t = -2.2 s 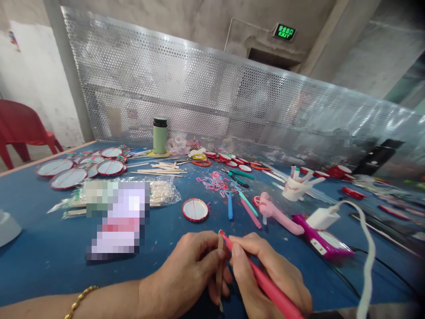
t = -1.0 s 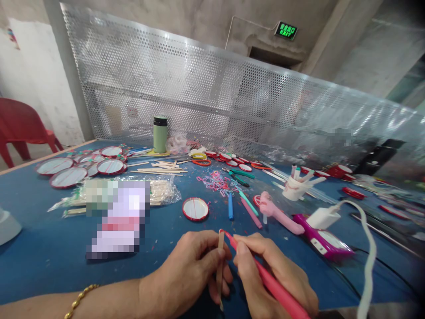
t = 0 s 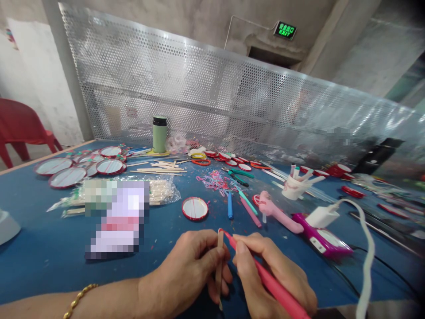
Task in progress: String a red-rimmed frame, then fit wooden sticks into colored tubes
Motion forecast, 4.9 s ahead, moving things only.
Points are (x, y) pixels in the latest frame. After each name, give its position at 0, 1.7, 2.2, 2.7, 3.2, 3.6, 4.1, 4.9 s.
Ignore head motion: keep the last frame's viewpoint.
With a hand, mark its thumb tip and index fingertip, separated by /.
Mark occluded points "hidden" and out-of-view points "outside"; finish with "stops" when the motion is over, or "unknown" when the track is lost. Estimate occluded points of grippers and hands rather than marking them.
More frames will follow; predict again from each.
pink-red marker pen: (267, 279) (266, 268) (264, 253) (291, 274) (287, 281) (282, 276) (293, 283) (294, 296)
flat wooden craft stick: (219, 268) (219, 264) (211, 268) (210, 266) (225, 287) (220, 280) (236, 276) (244, 287)
left hand: (235, 242)/(229, 271) (238, 244)/(231, 258) (227, 257)/(214, 254) (218, 251)/(217, 265) (241, 274)/(235, 276) (238, 269)/(233, 262) (248, 262)/(248, 266) (264, 277)/(253, 292)
right hand: (242, 244)/(235, 244) (243, 240)/(237, 237) (243, 233)/(240, 225) (271, 254)/(252, 248) (269, 262)/(258, 251) (265, 261)/(252, 256) (274, 261)/(262, 254) (275, 272)/(263, 271)

